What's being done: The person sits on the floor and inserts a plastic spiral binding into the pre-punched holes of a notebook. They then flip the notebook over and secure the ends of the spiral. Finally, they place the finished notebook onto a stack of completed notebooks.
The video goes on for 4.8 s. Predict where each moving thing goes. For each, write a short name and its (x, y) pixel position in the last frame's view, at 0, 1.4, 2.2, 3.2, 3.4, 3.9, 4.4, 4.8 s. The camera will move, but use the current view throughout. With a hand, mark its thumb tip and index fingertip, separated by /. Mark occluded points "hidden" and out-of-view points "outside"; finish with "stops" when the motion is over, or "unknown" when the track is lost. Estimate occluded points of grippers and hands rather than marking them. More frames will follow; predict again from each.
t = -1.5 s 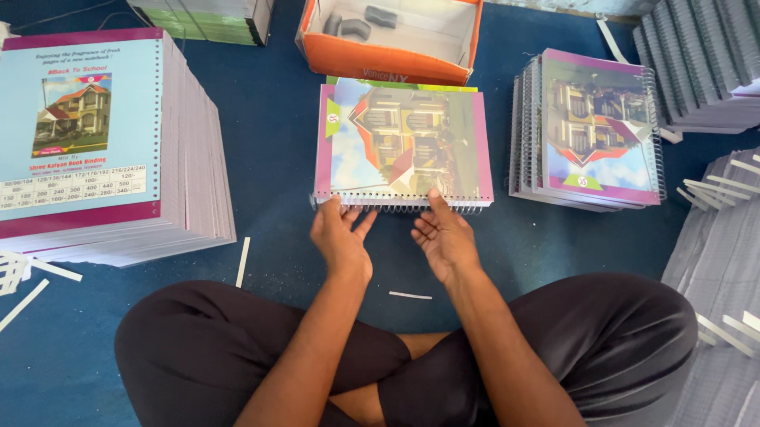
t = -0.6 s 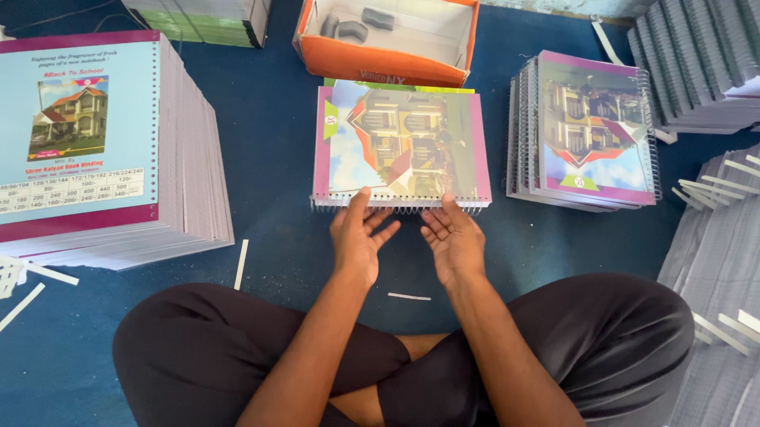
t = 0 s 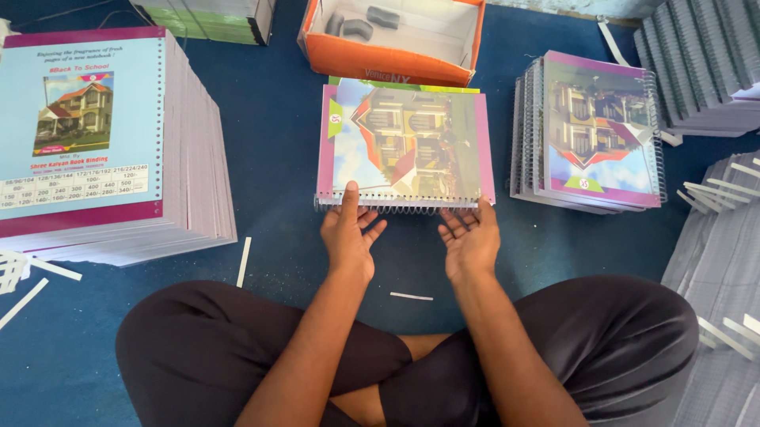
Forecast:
left hand: (351, 187)/(357, 201) (334, 196)/(339, 191) (367, 190)/(374, 204) (338, 185)/(353, 199) (384, 194)/(384, 196) (367, 188)/(376, 195) (351, 198)/(354, 193) (350, 184)/(355, 204)
right hand: (486, 198)/(467, 199) (448, 195)/(439, 204) (453, 198)/(444, 199) (451, 200)/(451, 201) (451, 191)/(447, 203) (495, 198)/(473, 196) stops

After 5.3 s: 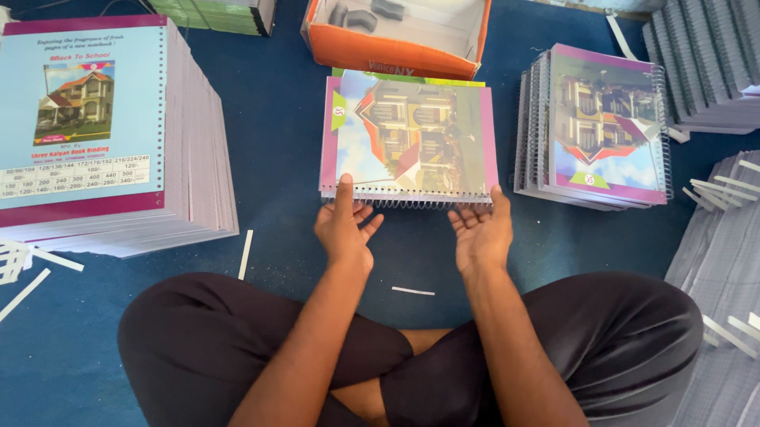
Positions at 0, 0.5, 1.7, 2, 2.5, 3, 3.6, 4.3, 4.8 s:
purple spiral notebook with house picture cover: (410, 138) (407, 137) (411, 145) (417, 147) (421, 179) (413, 194) (408, 198) (408, 191) (406, 183)
left hand: (346, 178)/(351, 198) (344, 182)/(347, 196) (307, 171)/(317, 149) (338, 176)/(325, 147) (322, 168)/(300, 151) (323, 177)/(307, 161) (339, 195)/(310, 159) (342, 185)/(313, 155) (470, 213)/(482, 177)
right hand: (500, 188)/(481, 188) (504, 184)/(470, 190) (513, 191)/(502, 165) (495, 193)/(512, 167) (524, 194)/(544, 176) (501, 190)/(514, 173) (465, 203)/(480, 187) (471, 190)/(485, 173) (473, 193)/(487, 177)

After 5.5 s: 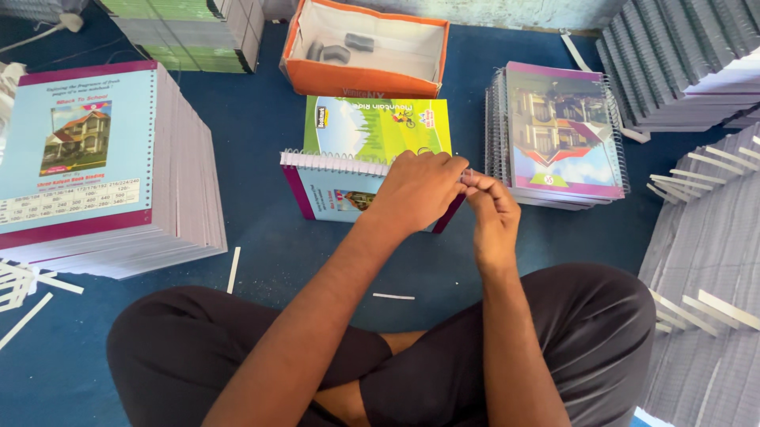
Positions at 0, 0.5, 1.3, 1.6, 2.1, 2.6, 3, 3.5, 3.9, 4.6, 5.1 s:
purple spiral notebook with house picture cover: (372, 189) (372, 189) (373, 190) (372, 189) (371, 190) (371, 191) (373, 189) (373, 190) (372, 190) (378, 195) (422, 166)
left hand: (463, 186)/(459, 169) (467, 183)/(459, 171) (466, 185)/(471, 170) (464, 186)/(473, 177) (461, 184)/(467, 172) (460, 189)/(464, 178) (467, 181)/(467, 165) (466, 186)/(458, 173) (455, 184)/(456, 163) (396, 185)/(391, 164) (444, 136)/(419, 110)
right hand: (475, 190)/(467, 180) (475, 183)/(467, 176) (478, 181)/(469, 177) (478, 181)/(469, 176) (480, 176)/(468, 170) (483, 173)/(473, 170) (480, 173)/(469, 173) (475, 172)/(471, 174) (475, 183)/(476, 160) (458, 189)/(491, 167) (459, 186)/(432, 170)

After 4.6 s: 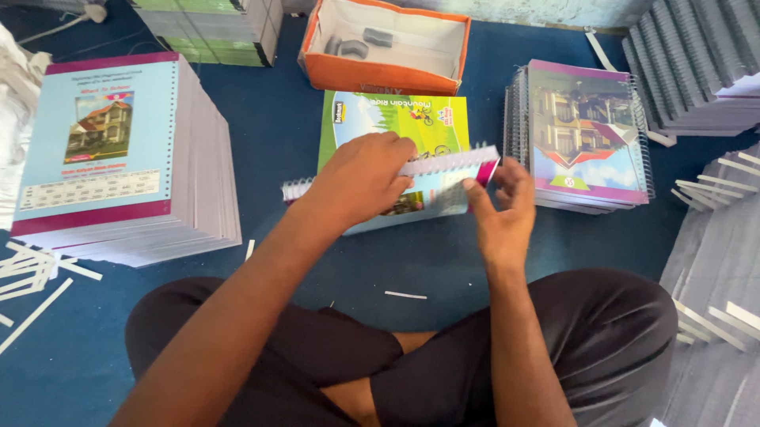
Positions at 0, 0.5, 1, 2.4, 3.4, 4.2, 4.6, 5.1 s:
purple spiral notebook with house picture cover: (392, 192) (438, 164) (447, 191) (379, 195) (384, 193) (382, 196) (377, 190) (376, 189)
left hand: (410, 182)/(406, 162) (462, 133)/(437, 107) (434, 190)/(473, 146) (376, 189)/(370, 170) (320, 186)/(313, 171) (304, 199)/(287, 156) (455, 203)/(471, 158) (469, 184)/(477, 158)
right hand: (472, 187)/(507, 166) (474, 185)/(446, 169) (446, 207)/(419, 205) (438, 202)/(453, 176) (447, 192)/(453, 180) (441, 201)/(448, 183) (447, 203)/(449, 186) (481, 193)/(475, 182)

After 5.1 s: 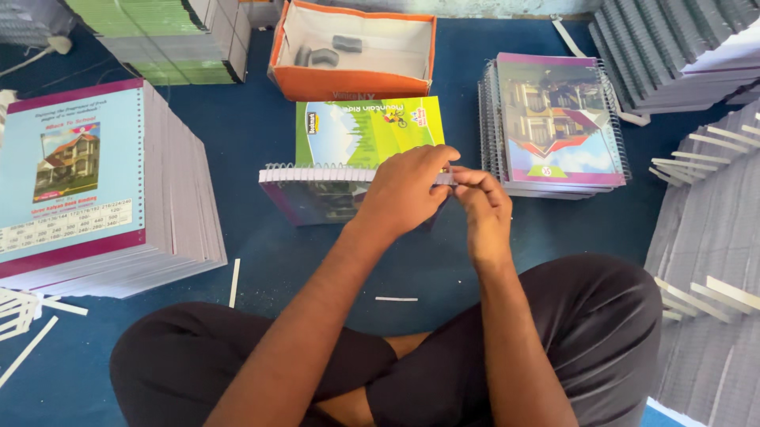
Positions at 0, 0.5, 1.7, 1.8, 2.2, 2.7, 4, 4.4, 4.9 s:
left hand: (447, 182)/(452, 155) (453, 188)/(454, 170) (458, 182)/(453, 166) (457, 181)/(454, 164) (452, 176)/(452, 172) (451, 176)/(457, 161) (452, 181)/(449, 163) (389, 181)/(392, 169) (373, 180)/(358, 166)
right hand: (463, 189)/(456, 179) (463, 183)/(457, 177) (466, 182)/(459, 177) (466, 181)/(458, 176) (468, 176)/(457, 169) (468, 171)/(459, 166) (459, 168)/(455, 163) (450, 181)/(450, 161) (435, 192)/(451, 169)

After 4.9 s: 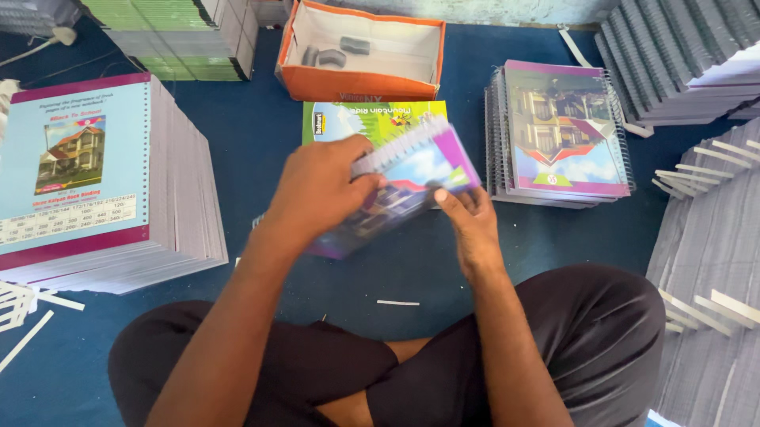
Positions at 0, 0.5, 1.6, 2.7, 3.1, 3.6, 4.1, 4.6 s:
purple spiral notebook with house picture cover: (374, 192) (385, 181) (387, 202) (374, 190) (400, 197) stops
left hand: (381, 182)/(367, 167) (327, 187)/(322, 167) (336, 220)/(337, 198) (328, 207)/(322, 184) (348, 220)/(328, 182) (346, 216)/(340, 201) (340, 204)/(333, 187) (341, 204)/(331, 191)
right hand: (440, 195)/(455, 173) (420, 205)/(424, 182) (410, 210)/(416, 186) (417, 198)/(425, 183) (407, 203)/(404, 182) (461, 199)/(478, 160) (472, 195)/(472, 178) (471, 201)/(467, 177)

